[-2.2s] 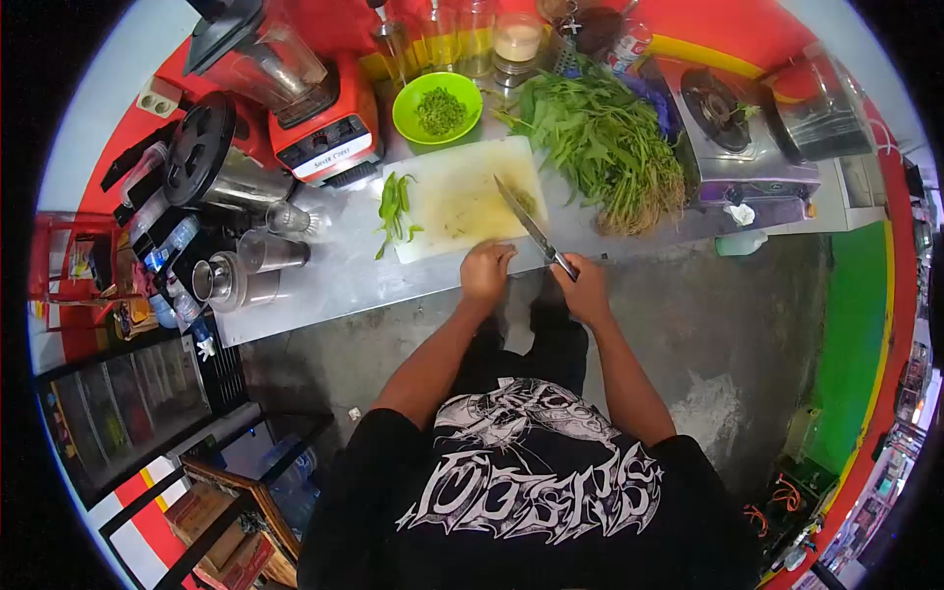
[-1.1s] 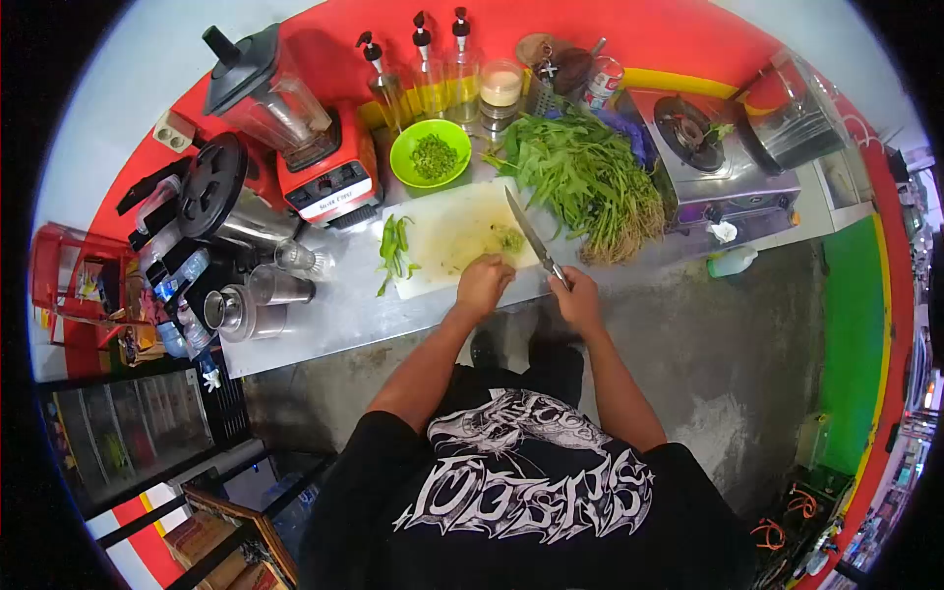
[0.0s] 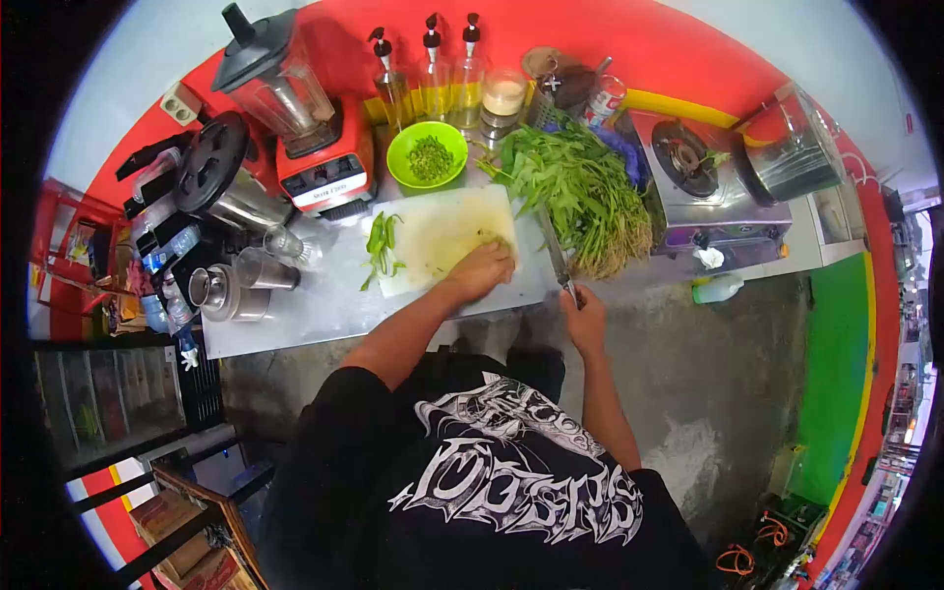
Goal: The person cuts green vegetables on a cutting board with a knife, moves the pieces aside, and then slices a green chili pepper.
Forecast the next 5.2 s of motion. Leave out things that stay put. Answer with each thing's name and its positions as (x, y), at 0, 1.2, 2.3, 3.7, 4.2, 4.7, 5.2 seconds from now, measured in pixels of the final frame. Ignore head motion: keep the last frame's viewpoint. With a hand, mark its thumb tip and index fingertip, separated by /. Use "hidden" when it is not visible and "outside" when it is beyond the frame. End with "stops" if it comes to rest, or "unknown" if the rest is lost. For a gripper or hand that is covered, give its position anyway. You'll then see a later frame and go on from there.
kitchen knife: (556, 254) (485, 253) (442, 266) (477, 256) (473, 255) stops
green chili pepper: hidden hidden (400, 269) (445, 273) stops
left hand: (508, 275)/(506, 270) (418, 226)/(426, 207) (408, 282)/(410, 265) (450, 286)/(457, 262) stops
right hand: (563, 289)/(565, 289) (516, 279)/(522, 278) (471, 296)/(476, 288) (490, 297)/(501, 289) (490, 304)/(498, 295) (488, 295)/(493, 279) (490, 292)/(495, 277)

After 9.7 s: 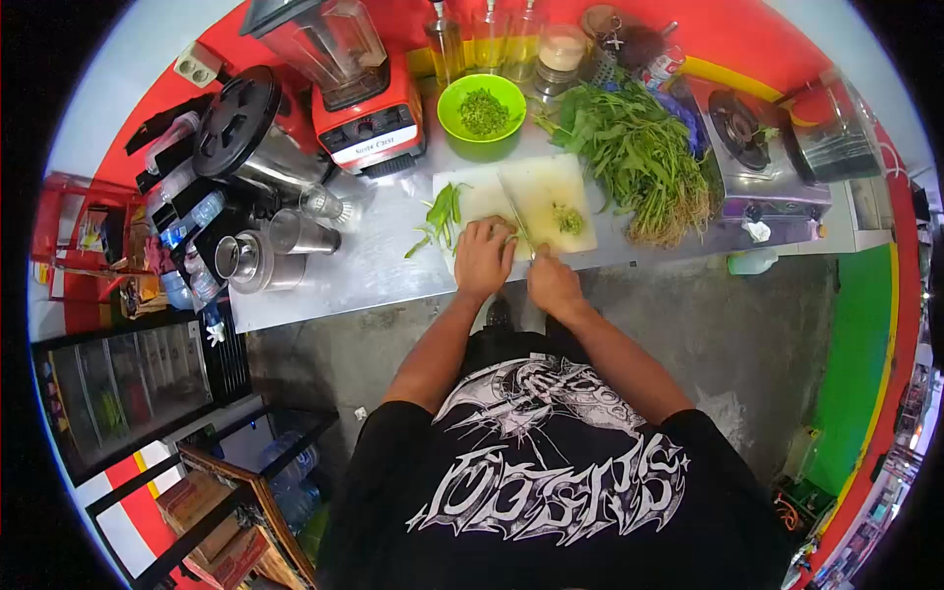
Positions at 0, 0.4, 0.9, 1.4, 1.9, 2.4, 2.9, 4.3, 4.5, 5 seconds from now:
kitchen knife: (518, 217) (516, 216) (514, 216) (510, 208) (511, 209) (511, 214) (513, 216) (557, 214) (567, 210) (543, 211)
right hand: (537, 267)/(545, 254) (534, 264)/(544, 253) (532, 261)/(541, 249) (527, 254)/(538, 242) (529, 254)/(537, 243) (529, 255)/(537, 244) (535, 262)/(538, 254) (561, 262)/(571, 254) (569, 257)/(583, 253) (552, 253)/(566, 250)

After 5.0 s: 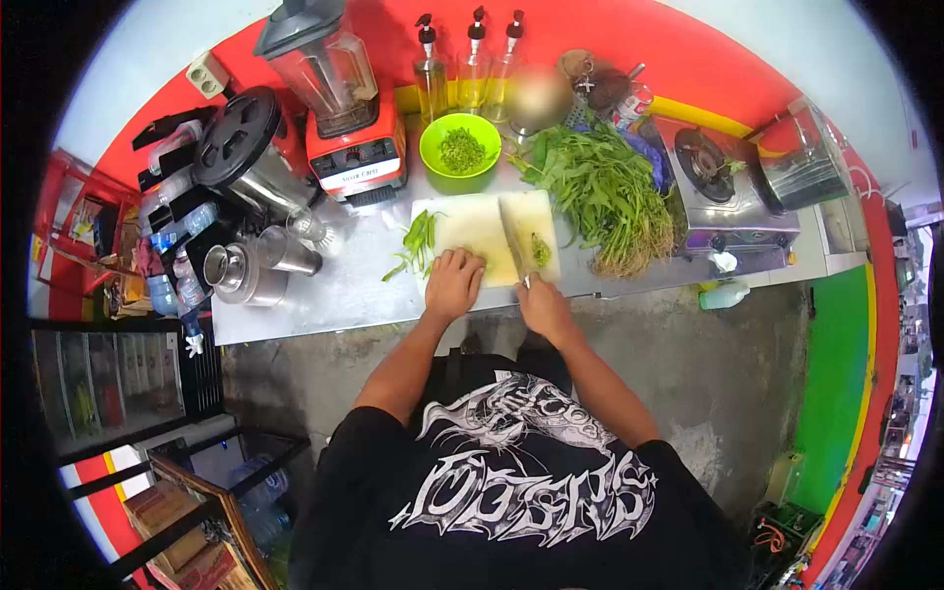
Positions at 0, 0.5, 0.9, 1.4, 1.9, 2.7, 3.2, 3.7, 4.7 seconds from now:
kitchen knife: (512, 243) (496, 250) (492, 246) (489, 242) (487, 236) (486, 238) (483, 241) (482, 241) (476, 238)
right hand: (519, 283)/(533, 280) (500, 290)/(512, 289) (496, 290)/(504, 290) (494, 284)/(505, 281) (492, 276)/(503, 274) (493, 278)/(504, 274) (491, 281)/(503, 280) (490, 285)/(501, 285) (491, 274)/(502, 274)

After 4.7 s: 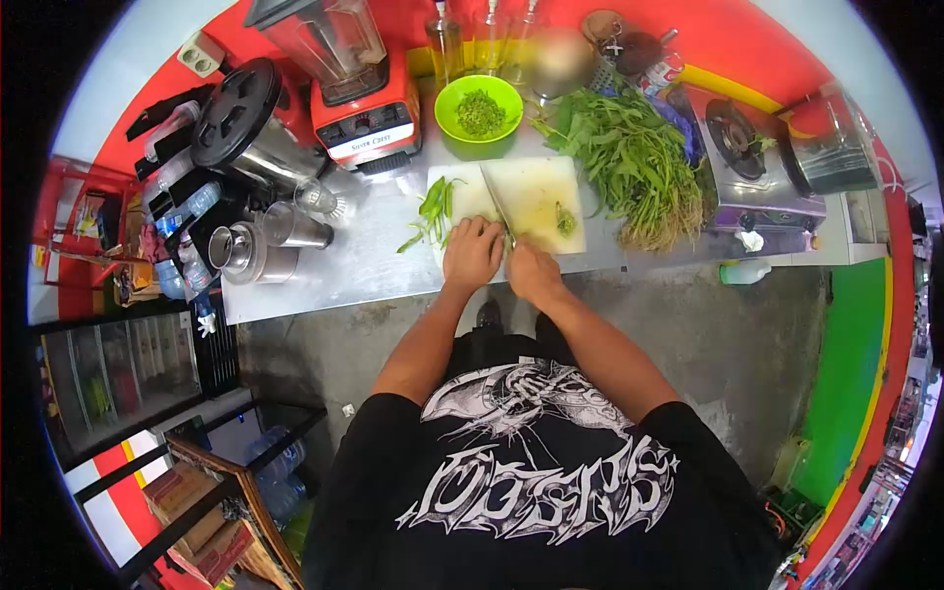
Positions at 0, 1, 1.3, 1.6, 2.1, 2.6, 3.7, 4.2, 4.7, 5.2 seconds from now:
kitchen knife: (497, 206) (512, 215) (546, 210) (546, 210) (514, 214) (506, 208) (505, 214) stops
left hand: (500, 234)/(499, 228) (496, 236)/(496, 230) (496, 241)/(509, 229) (497, 252)/(503, 228) (483, 257)/(495, 233) stops
right hand: (512, 245)/(524, 244) (517, 256)/(531, 250) (552, 251)/(565, 243) (553, 248)/(565, 243) (527, 254)/(539, 244) (526, 249)/(533, 244) (531, 269)/(534, 250) (527, 265)/(527, 246) (523, 262)/(525, 245) (520, 268)/(523, 252)

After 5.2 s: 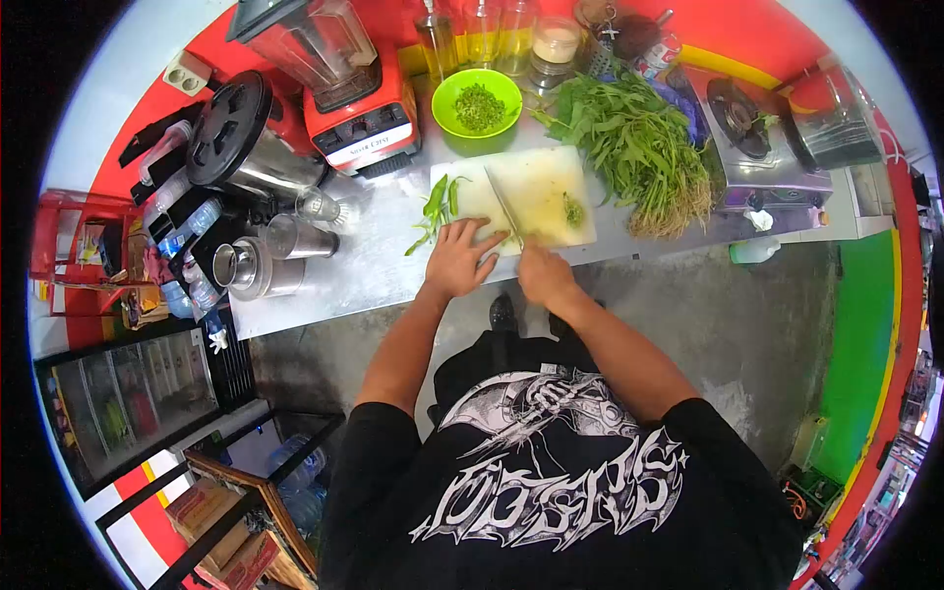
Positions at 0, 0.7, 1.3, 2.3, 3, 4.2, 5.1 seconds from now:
kitchen knife: (504, 208) (501, 204) (531, 202) (515, 211) (507, 199) stops

